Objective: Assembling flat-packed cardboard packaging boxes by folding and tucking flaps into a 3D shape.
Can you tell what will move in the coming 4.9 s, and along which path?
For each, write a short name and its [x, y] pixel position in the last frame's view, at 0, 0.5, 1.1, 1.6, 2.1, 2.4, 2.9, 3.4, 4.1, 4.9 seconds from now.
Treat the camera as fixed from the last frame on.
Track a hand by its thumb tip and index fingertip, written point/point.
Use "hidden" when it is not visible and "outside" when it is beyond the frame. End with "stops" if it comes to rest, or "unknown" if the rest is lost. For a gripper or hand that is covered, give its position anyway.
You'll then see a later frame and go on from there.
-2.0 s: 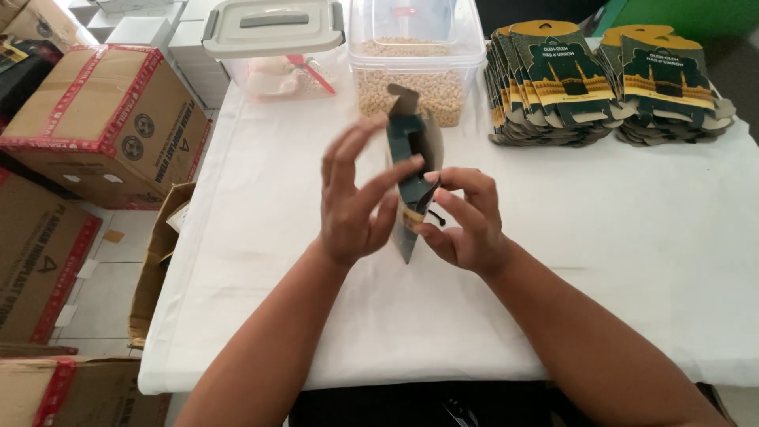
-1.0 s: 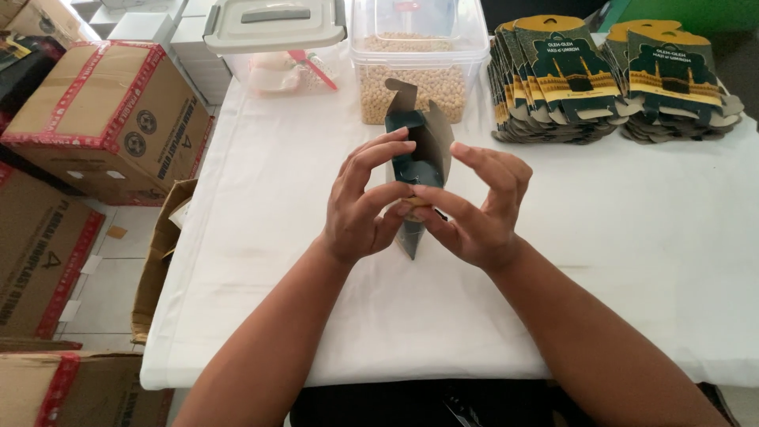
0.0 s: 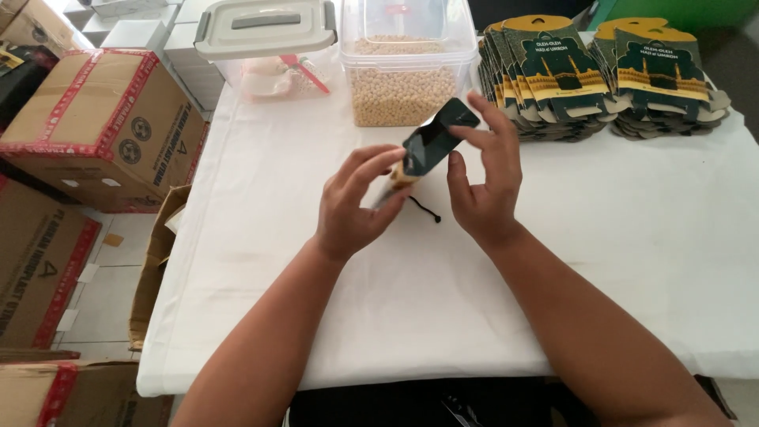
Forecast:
green and gold cardboard gift box: [425, 152] [403, 159] [402, 158] [400, 155] [401, 152] [410, 162] [417, 167] [417, 165] [401, 163] [388, 150]
left hand: [414, 190]/[399, 148] [424, 215]/[408, 181] [404, 200]/[403, 188] [401, 196]/[396, 191] [392, 170]/[368, 151] [401, 178]/[386, 159] [415, 191]/[407, 161] [414, 189]/[406, 162] [403, 187]/[409, 169] [395, 173]/[382, 139]
right hand: [458, 148]/[453, 132] [422, 204]/[414, 181] [424, 192]/[427, 176] [414, 198]/[417, 186] [435, 221]/[442, 172] [423, 178]/[427, 163] [413, 171]/[426, 177] [422, 170]/[424, 172] [416, 173]/[411, 161] [419, 169]/[417, 143]

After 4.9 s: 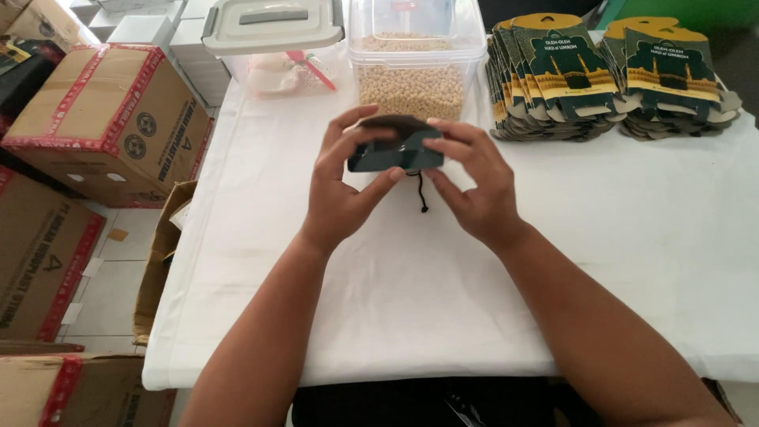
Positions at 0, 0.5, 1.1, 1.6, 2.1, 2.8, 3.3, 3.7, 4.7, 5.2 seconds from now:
green and gold cardboard gift box: [396, 147] [403, 140] [407, 143] [411, 163] [420, 171] [415, 161] [407, 157] [416, 174] [416, 120] [428, 115]
left hand: [403, 170]/[390, 135] [386, 155]/[364, 121] [401, 183]/[358, 113] [421, 229]/[414, 156] [423, 216]/[421, 175] [435, 205]/[415, 155] [405, 195]/[365, 108] [428, 214]/[398, 149] [327, 135]/[336, 121] [388, 151]/[359, 114]
right hand: [427, 167]/[425, 140] [437, 157]/[445, 127] [408, 188]/[434, 144] [397, 224]/[423, 132] [428, 196]/[437, 149] [407, 203]/[435, 129] [416, 179]/[441, 131] [408, 220]/[435, 144] [442, 151]/[512, 96] [468, 133]/[498, 106]

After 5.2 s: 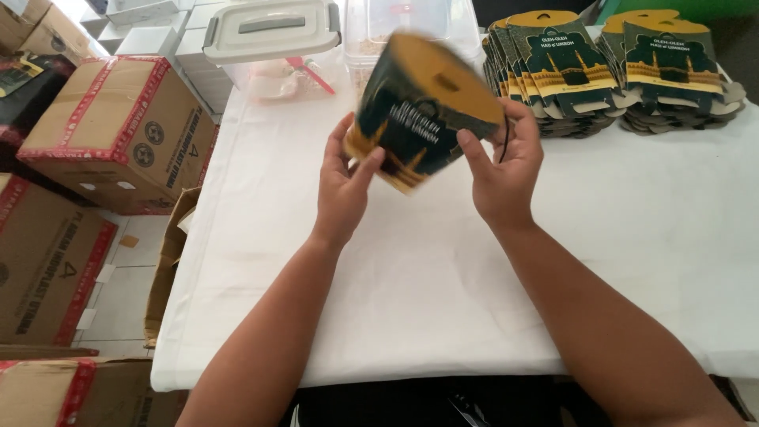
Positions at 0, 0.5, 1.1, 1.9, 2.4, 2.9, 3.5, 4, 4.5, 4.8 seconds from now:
green and gold cardboard gift box: [421, 115] [394, 169] [416, 182] [401, 175] [400, 173] [399, 175] [399, 180] [401, 175] [231, 193] [36, 255]
left hand: [383, 152]/[354, 117] [425, 204]/[348, 110] [433, 216]/[391, 130] [375, 169]/[365, 121] [359, 155]/[378, 133] [360, 160]/[362, 163] [363, 156]/[367, 174] [345, 160]/[372, 128] [239, 230]/[204, 201] [42, 281]/[36, 304]
right hand: [461, 132]/[490, 105] [436, 153]/[432, 144] [467, 221]/[431, 187] [413, 181]/[414, 153] [419, 176]/[421, 146] [415, 175]/[438, 158] [409, 184]/[407, 153] [451, 149]/[424, 147] [402, 209]/[399, 192] [404, 209]/[398, 193]

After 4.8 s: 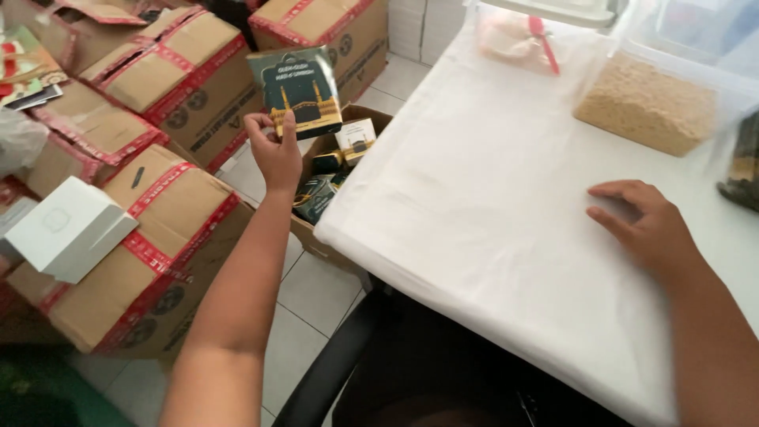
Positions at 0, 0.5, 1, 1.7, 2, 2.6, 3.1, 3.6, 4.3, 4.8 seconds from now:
green and gold cardboard gift box: [296, 93] [330, 171] hidden hidden hidden hidden hidden hidden hidden hidden
green and gold cardboard gift box: outside outside outside outside outside [700, 141] [751, 147] outside outside outside
left hand: [288, 114]/[273, 129] [325, 103]/[323, 107] [633, 146]/[623, 128] [614, 191]/[612, 184] [611, 139]/[622, 157] [621, 140]/[620, 131] [653, 221]/[643, 101] [652, 219]/[633, 100] [637, 163]/[646, 155] [645, 166]/[670, 162]
right hand: [593, 211]/[592, 194] [588, 216]/[590, 196] [668, 176]/[684, 165] outside outside [694, 162]/[677, 136] [691, 198]/[704, 130] [684, 189]/[707, 167] [707, 190]/[703, 172] [655, 209]/[691, 188]

